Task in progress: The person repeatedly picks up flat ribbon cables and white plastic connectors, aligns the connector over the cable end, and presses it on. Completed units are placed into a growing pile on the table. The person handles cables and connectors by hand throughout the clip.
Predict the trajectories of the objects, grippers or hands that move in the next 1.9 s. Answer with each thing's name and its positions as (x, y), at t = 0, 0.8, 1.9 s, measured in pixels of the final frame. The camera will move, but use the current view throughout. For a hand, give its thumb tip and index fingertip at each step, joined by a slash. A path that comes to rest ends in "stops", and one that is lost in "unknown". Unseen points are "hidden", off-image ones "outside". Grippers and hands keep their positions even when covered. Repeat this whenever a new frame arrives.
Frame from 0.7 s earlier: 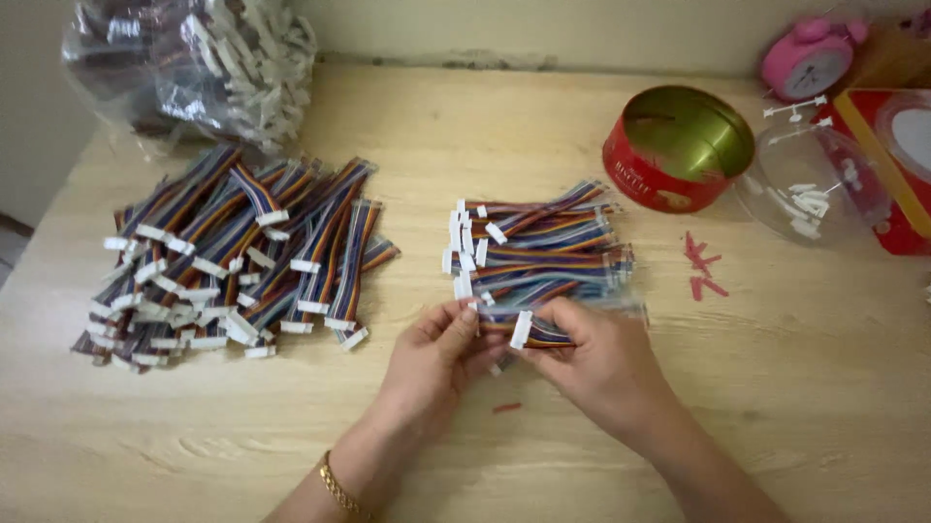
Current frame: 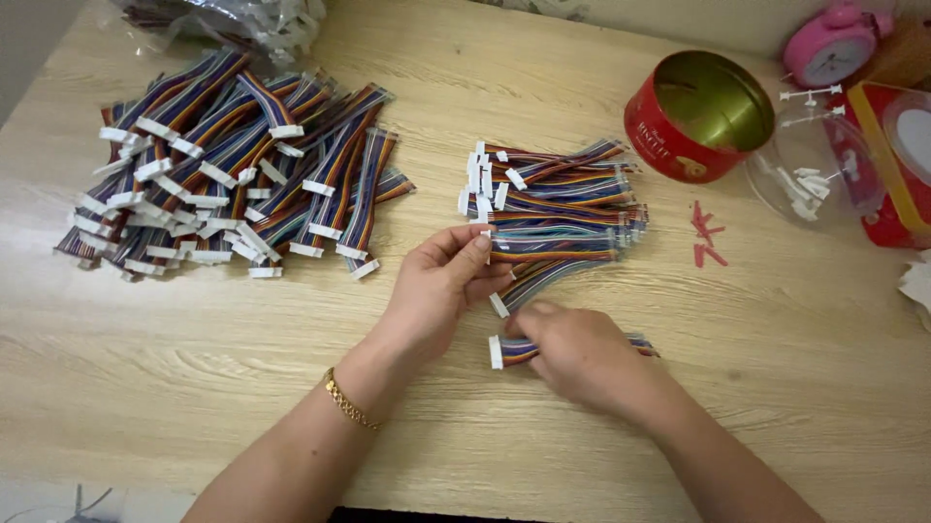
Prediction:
rainbow ribbon cable with white connector: (570, 349) (572, 331) (620, 326)
left hand: (480, 238)/(493, 234) (471, 228)/(484, 224) (499, 245)/(511, 239)
right hand: (533, 358)/(516, 333) (536, 339)/(514, 308) (575, 298)/(568, 258)

